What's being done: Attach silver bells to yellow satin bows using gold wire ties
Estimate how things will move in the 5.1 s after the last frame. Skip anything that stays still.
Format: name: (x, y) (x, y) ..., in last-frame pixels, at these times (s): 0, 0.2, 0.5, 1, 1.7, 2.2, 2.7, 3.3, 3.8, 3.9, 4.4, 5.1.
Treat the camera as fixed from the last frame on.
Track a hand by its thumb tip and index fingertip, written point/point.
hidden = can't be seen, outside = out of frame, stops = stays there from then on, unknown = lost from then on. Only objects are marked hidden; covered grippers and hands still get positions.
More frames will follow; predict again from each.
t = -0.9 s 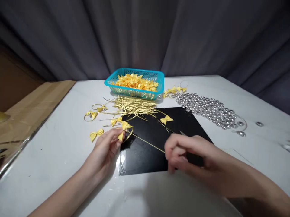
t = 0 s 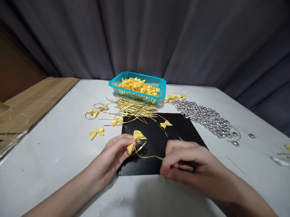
yellow satin bow with silver bell: (135, 140) (143, 147) (143, 146) (145, 149) (145, 151) (145, 152) (147, 154) (147, 154) (147, 155) (147, 155) (148, 156) (152, 157)
gold wire tie: (147, 157) (154, 156) (148, 162) (150, 162) (150, 164) (149, 167) (148, 168) (148, 167) (148, 167) (148, 167) (149, 168) (153, 166)
left hand: (133, 139)/(132, 140) (144, 145)/(141, 149) (147, 146)/(144, 149) (145, 148)/(146, 148) (147, 151)/(147, 159) (147, 151)/(144, 163) (150, 153)/(147, 165) (152, 153)/(150, 163) (151, 156)/(147, 168) (150, 156)/(147, 167) (153, 158)/(149, 162) (155, 157)/(153, 163)
right hand: (161, 169)/(162, 176) (166, 155)/(167, 162) (156, 154)/(155, 159) (156, 152)/(154, 156) (155, 154)/(154, 160) (153, 154)/(151, 159) (153, 156)/(153, 161) (156, 157)/(153, 159) (156, 160)/(152, 161) (156, 160)/(152, 163) (157, 161)/(154, 166) (157, 160)/(154, 161)

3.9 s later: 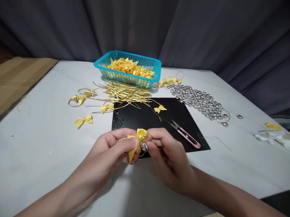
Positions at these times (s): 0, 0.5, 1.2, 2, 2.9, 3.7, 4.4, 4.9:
yellow satin bow with silver bell: (138, 139) (139, 140) (143, 140) (134, 137) (137, 139) stops
gold wire tie: (138, 151) (139, 152) (144, 150) (136, 149) (137, 150) stops
left hand: (142, 140)/(137, 151) (145, 142)/(140, 146) (147, 141)/(145, 146) (136, 135)/(132, 148) (140, 137)/(138, 144) (140, 139)/(138, 140) (141, 138)/(138, 139) (143, 140)/(139, 141)
right hand: (148, 143)/(143, 147) (148, 145)/(145, 149) (149, 144)/(145, 144) (147, 138)/(139, 142) (147, 146)/(141, 153) (151, 145)/(143, 150) stops

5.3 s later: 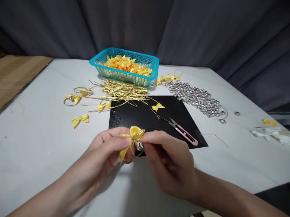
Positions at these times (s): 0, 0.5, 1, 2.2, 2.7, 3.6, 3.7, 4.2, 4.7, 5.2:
yellow satin bow with silver bell: (132, 138) (131, 138) (131, 139) (131, 141) (129, 143) (128, 144) (127, 143) (130, 149) (130, 149) (130, 138)
gold wire tie: (133, 151) (131, 151) (132, 152) (131, 147) (130, 147) (128, 150) (126, 151) (128, 157) (131, 154) (130, 153)
left hand: (138, 138)/(135, 145) (134, 139)/(130, 147) (132, 140)/(129, 149) (134, 143)/(127, 148) (131, 143)/(123, 151) (131, 139)/(123, 151) (130, 142)/(123, 153) (132, 146)/(127, 154) (133, 144)/(130, 151) (130, 136)/(125, 147)
right hand: (146, 144)/(137, 150) (144, 143)/(136, 148) (144, 145)/(135, 151) (142, 149)/(133, 152) (139, 147)/(128, 141) (141, 156)/(133, 137) (138, 161)/(131, 138) (137, 157)/(133, 150) (141, 151)/(134, 149) (137, 152)/(134, 135)

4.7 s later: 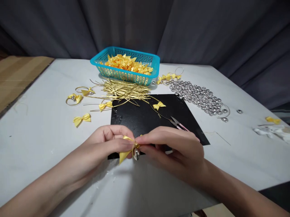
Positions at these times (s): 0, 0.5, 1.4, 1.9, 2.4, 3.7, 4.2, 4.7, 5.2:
yellow satin bow with silver bell: (133, 146) (132, 136) (136, 138) (138, 144) (136, 136) (140, 135) (138, 138) (138, 139) (140, 142)
gold wire tie: (133, 151) (132, 151) (146, 137) (140, 149) (150, 131) (170, 123) (165, 135) (161, 136) (168, 132)
left hand: (136, 142)/(132, 149) (133, 134)/(128, 145) (137, 136)/(134, 145) (142, 142)/(140, 145) (137, 136)/(135, 140) (139, 133)/(139, 140) (140, 137)/(137, 141) (140, 137)/(136, 142) (143, 140)/(140, 145)
right hand: (143, 148)/(137, 146) (139, 150)/(136, 133) (146, 126)/(146, 125) (143, 135)/(143, 141) (165, 113)/(173, 121) unknown

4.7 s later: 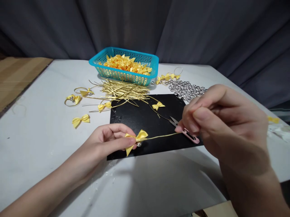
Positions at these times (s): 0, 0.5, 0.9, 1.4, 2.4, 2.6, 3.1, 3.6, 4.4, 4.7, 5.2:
yellow satin bow with silver bell: (136, 140) (138, 143) (143, 145) (141, 144) (129, 130) (130, 130) (135, 131) (135, 132) (136, 140) (137, 141) (133, 150)
gold wire tie: (159, 136) (167, 132) (167, 134) (164, 132) (148, 129) (149, 128) (140, 131) (141, 131) (145, 137) (151, 135) (152, 138)
left hand: (138, 138)/(135, 143) (142, 141)/(139, 145) (146, 148)/(143, 146) (144, 143)/(141, 147) (131, 127)/(130, 135) (132, 127)/(132, 136) (135, 129)/(138, 134) (137, 131)/(137, 141) (141, 138)/(139, 154) (141, 137)/(136, 154) (135, 150)/(131, 161)
right hand: (190, 108)/(197, 115) (203, 97)/(210, 104) (203, 97)/(209, 105) (199, 99)/(205, 104) (159, 121)/(162, 129) (163, 120)/(162, 126) (148, 132)/(139, 134) (147, 132)/(140, 131) (149, 141)/(143, 143) (147, 143)/(142, 144) (145, 153)/(137, 146)

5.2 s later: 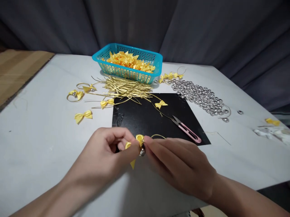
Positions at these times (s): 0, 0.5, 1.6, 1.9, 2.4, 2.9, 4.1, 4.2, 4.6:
yellow satin bow with silver bell: (137, 146) (138, 148) (138, 145) (141, 143) (141, 140) (145, 147) (142, 136) stops
gold wire tie: (157, 135) (158, 139) (144, 139) (147, 136) (156, 137) (159, 140) (143, 157) (145, 148) (147, 149)
left hand: (140, 147)/(135, 157) (143, 154)/(135, 159) (143, 138)/(138, 153) (144, 139)/(139, 152) (143, 138)/(140, 147) (146, 144)/(142, 152) (142, 133)/(141, 140) (143, 135)/(143, 141) (145, 136)/(145, 141)
right hand: (150, 150)/(142, 143) (150, 153)/(140, 158) (150, 141)/(145, 147) (150, 134)/(145, 137) (164, 124)/(151, 126) (168, 127)/(149, 118) (150, 137)/(151, 131) (152, 135)/(150, 135) (150, 132)/(148, 142)

